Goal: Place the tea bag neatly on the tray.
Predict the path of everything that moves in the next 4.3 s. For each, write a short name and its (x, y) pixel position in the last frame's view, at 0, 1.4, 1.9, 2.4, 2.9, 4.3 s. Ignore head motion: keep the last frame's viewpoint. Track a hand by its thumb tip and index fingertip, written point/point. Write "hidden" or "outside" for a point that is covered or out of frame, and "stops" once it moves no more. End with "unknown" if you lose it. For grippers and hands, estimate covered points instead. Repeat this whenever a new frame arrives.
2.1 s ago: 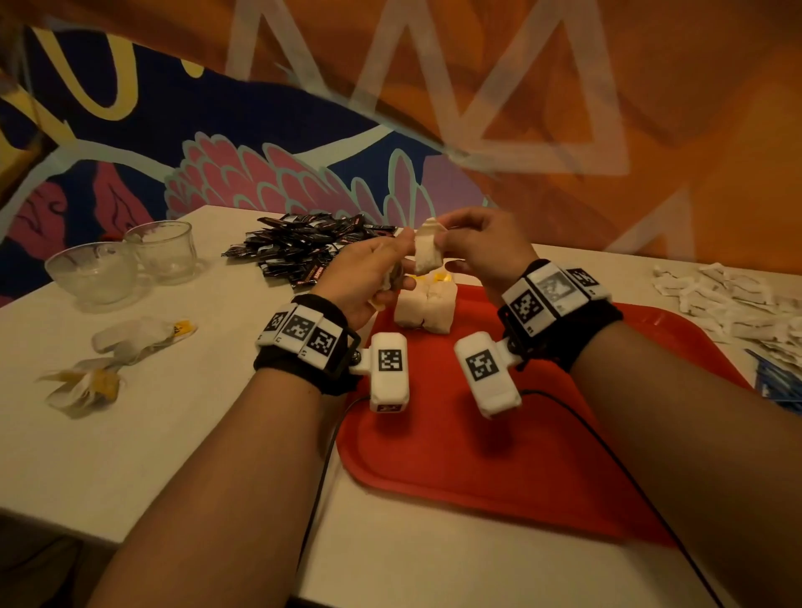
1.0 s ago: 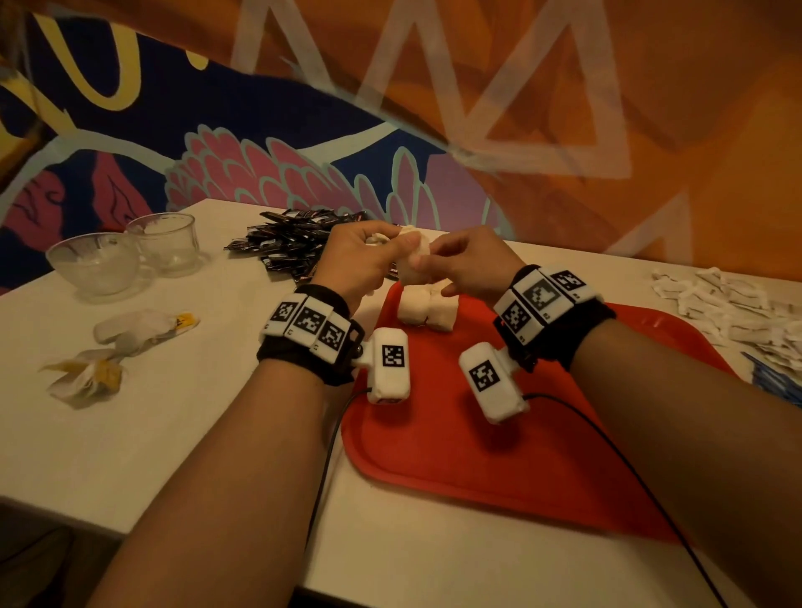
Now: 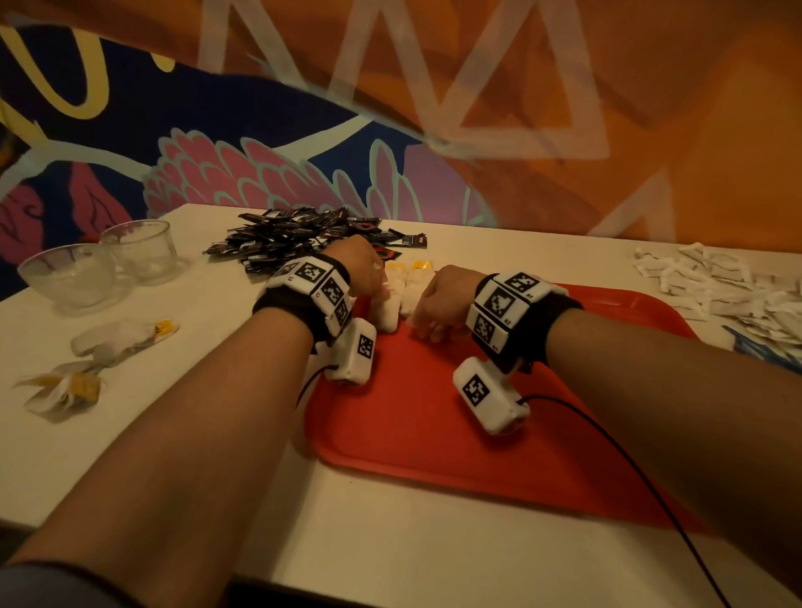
tea bag with yellow tag: hidden (391, 226) (415, 234) (419, 241) (405, 242) (401, 234)
left hand: (389, 290)/(384, 282) (392, 234)/(399, 225) (395, 229)/(398, 232) (402, 248)/(410, 232) (387, 218)/(393, 215) (407, 255)/(408, 236)
right hand: (416, 331)/(420, 324) (404, 224)/(411, 221) (419, 230)/(421, 230) (426, 230)/(433, 232) (407, 238)/(411, 235) (431, 224)/(433, 222)

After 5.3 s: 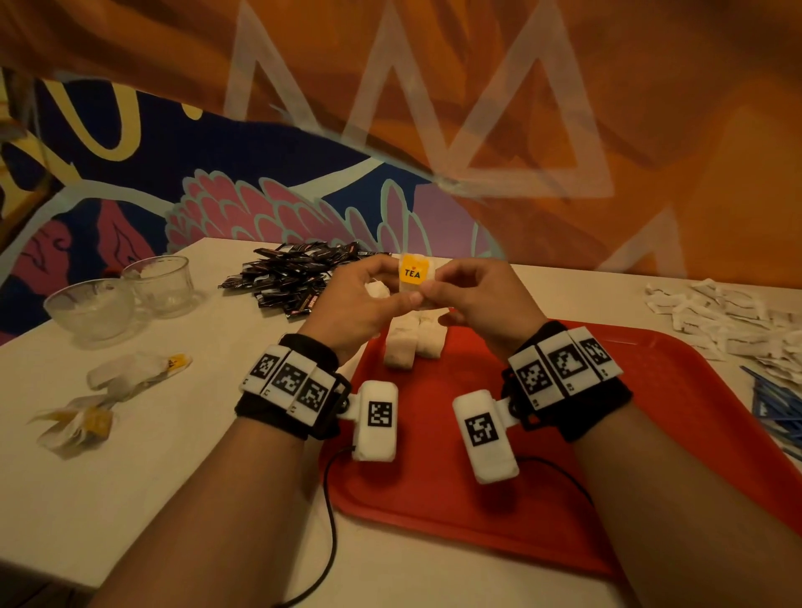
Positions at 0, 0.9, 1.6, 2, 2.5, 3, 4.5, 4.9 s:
tea bag with yellow tag: (415, 275) (420, 290) (424, 274) (414, 282) (428, 339) (426, 350) stops
white tea bag: hidden hidden hidden hidden hidden hidden (423, 289) (407, 276)
left hand: (425, 290)/(422, 269) (394, 274)/(398, 263) (406, 263)/(413, 264) (402, 261)/(409, 264) (376, 272)/(380, 280) (377, 271)/(381, 285) (420, 267)/(419, 260) (393, 256)/(399, 258)
right hand: (419, 284)/(424, 284) (430, 282)/(428, 284) (433, 282)/(432, 266) (417, 291)/(419, 294) (433, 350)/(440, 351) (429, 358)/(442, 350) (438, 270)/(425, 256) (411, 295)/(416, 294)

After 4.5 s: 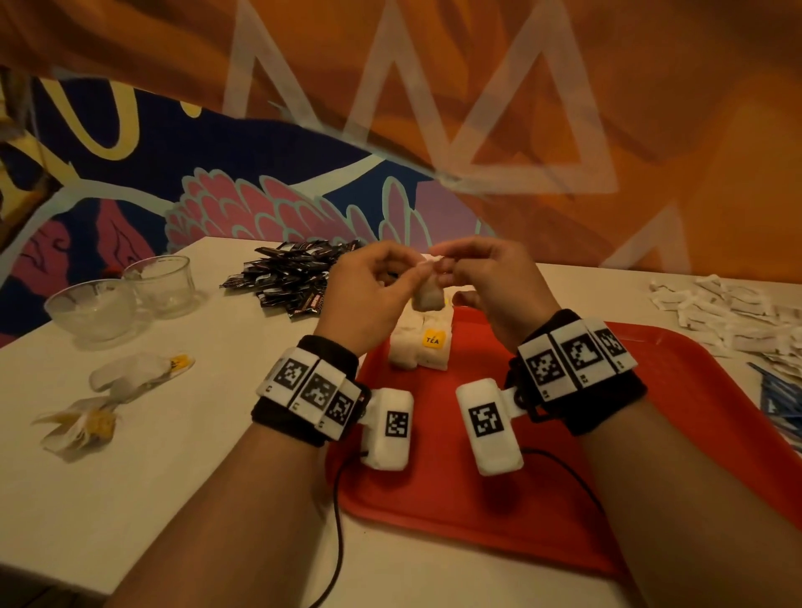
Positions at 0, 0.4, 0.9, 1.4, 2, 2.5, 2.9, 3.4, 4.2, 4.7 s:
white tea bag: (429, 287) (411, 274) (407, 345) (408, 354) (404, 360) stops
tea bag with yellow tag: hidden hidden hidden hidden (365, 299) (385, 312) (420, 261) (415, 277) (435, 355) (433, 359)
left hand: (425, 265)/(424, 258) (397, 254)/(404, 256) (379, 258)/(386, 262) (375, 267)/(384, 266) (345, 231)/(388, 266) (361, 229)/(409, 265) (404, 265)/(411, 265) (401, 262)/(409, 259) (410, 310)/(405, 318) (405, 316)/(402, 325)
right hand: (443, 267)/(430, 254) (416, 293)/(421, 293) (410, 354)/(416, 362) (401, 362)/(415, 365) (408, 301)/(412, 306) (380, 313)/(381, 306) (433, 267)/(441, 265) (410, 290)/(418, 293) (440, 366)/(446, 364) (444, 361)/(458, 363)

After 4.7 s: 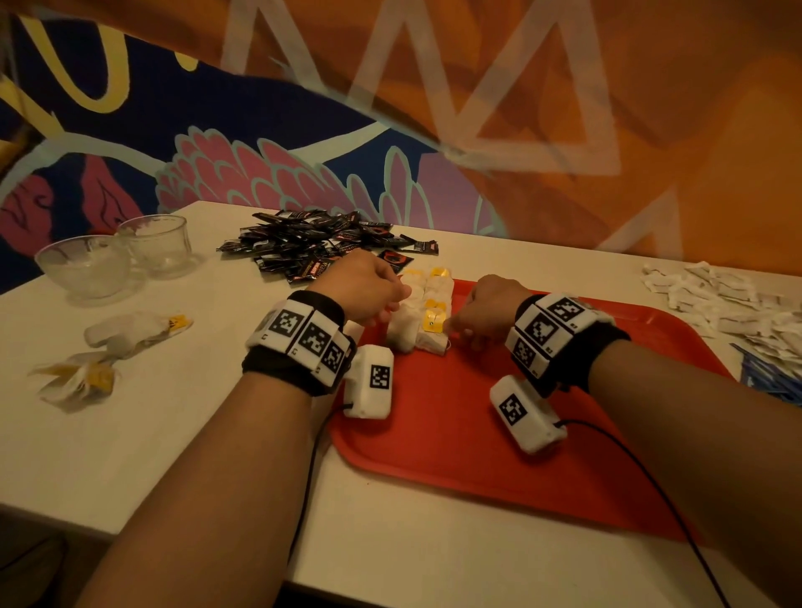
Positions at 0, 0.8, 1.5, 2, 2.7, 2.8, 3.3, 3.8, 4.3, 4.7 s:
white tea bag: (129, 330) (129, 330) (129, 330) (129, 330) (199, 310) (210, 307) (265, 291) (405, 263) (453, 259) (446, 253)
bunch of tea bags with yellow tags: (78, 379) (78, 379) (94, 379) (131, 325) (149, 329) (146, 328) (272, 254) (421, 238) (379, 249) (367, 264)
left hand: (408, 284)/(405, 293) (396, 266)/(388, 276) (100, 395)/(136, 304) (139, 346)/(161, 327) (147, 353)/(183, 332) (148, 352)/(169, 335) (294, 278)/(291, 261) (411, 251)/(420, 226) (378, 216)/(389, 235) (395, 239)/(405, 231)
right hand: (445, 330)/(459, 332) (416, 302)/(428, 305) (349, 315)/(357, 313) (355, 315)/(365, 314) (364, 325)/(374, 320) (363, 326)/(372, 320) (374, 285)/(374, 280) (421, 270)/(433, 253) (449, 271)/(448, 267) (444, 264)/(445, 258)

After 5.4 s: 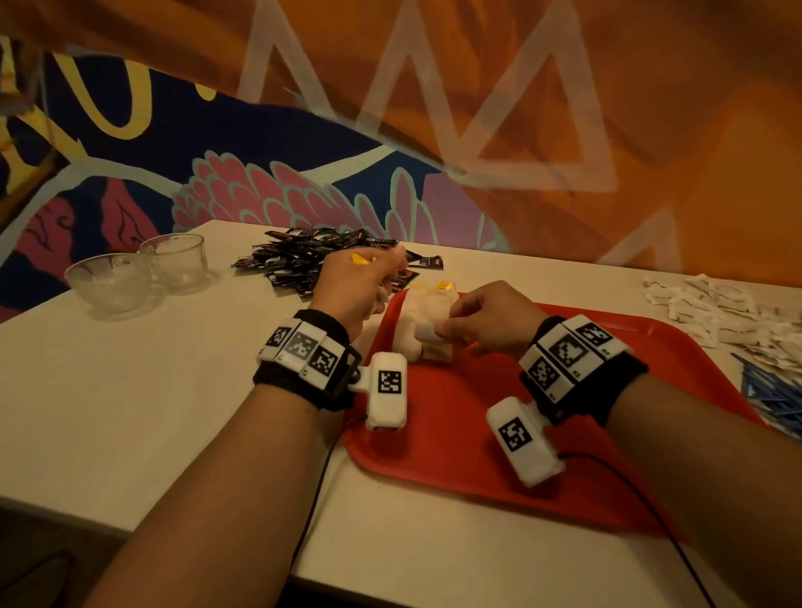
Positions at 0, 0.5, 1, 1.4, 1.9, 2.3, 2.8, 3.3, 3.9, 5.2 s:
white tea bag: (431, 321) (414, 346) (410, 354) stops
bunch of tea bags with yellow tags: (370, 276) (357, 273) (358, 276) (375, 293) (397, 300) (390, 305) (386, 286) (369, 276) (368, 278) (387, 300)
white tea bag: hidden hidden hidden hidden (433, 279) (444, 279) (433, 284) (448, 346) (437, 359) (437, 357)
left hand: (399, 246)/(404, 264) (386, 249)/(394, 263) (383, 249)/(391, 262) (400, 268)/(408, 266) (422, 286)/(427, 262) (415, 293)/(427, 283) (422, 268)/(426, 272) (399, 251)/(401, 257) (398, 257)/(400, 260) (405, 246)/(421, 259)
right hand: (432, 326)/(440, 332) (417, 349)/(427, 355) (410, 355)/(419, 365) (430, 307)/(436, 316) (433, 277)/(435, 285) (449, 271)/(452, 266) (426, 292)/(428, 291) (450, 355)/(462, 363) (435, 362)/(457, 363) (388, 293)/(396, 269)

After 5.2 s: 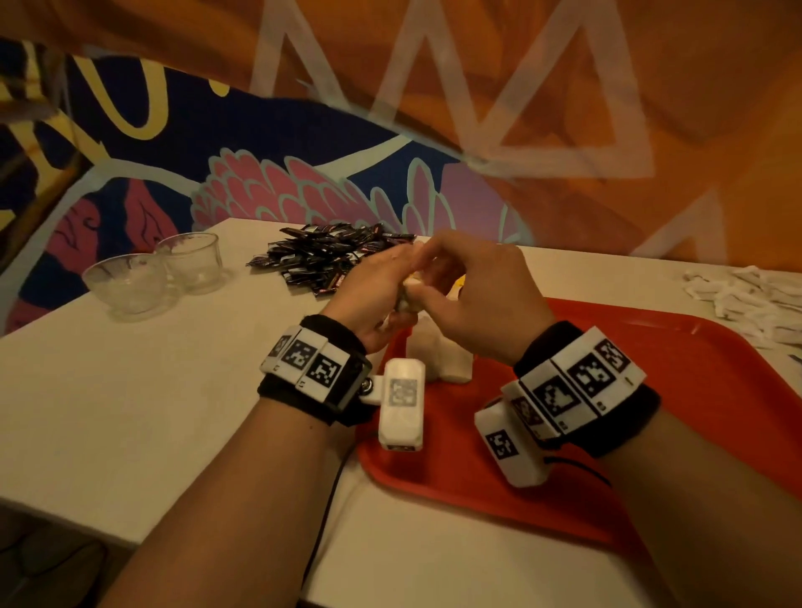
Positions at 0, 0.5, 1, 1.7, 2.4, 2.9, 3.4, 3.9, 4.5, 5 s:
bunch of tea bags with yellow tags: (403, 298) (384, 246) (404, 257) (389, 254) (390, 254) (395, 252) (350, 240) (348, 241) (392, 279) (421, 291)
tea bag with yellow tag: (416, 290) (476, 269) (457, 262) (450, 263) (452, 265) (445, 271) (425, 373) stops
left hand: (422, 241)/(440, 254) (424, 225)/(423, 232) (454, 246)/(454, 245) (444, 230)/(447, 249) (434, 239)/(437, 253) (436, 240)/(435, 248) (385, 221)/(390, 233) (383, 224)/(387, 235) (360, 197)/(423, 251) (396, 210)/(453, 269)
right hand: (403, 292)/(412, 266) (499, 260)/(483, 258) (470, 259)/(462, 249) (438, 269)/(441, 268) (434, 284)/(433, 261) (440, 280)/(449, 295) (426, 382)/(440, 389) (434, 375)/(438, 374) (425, 279)/(428, 268) (445, 260)/(440, 262)

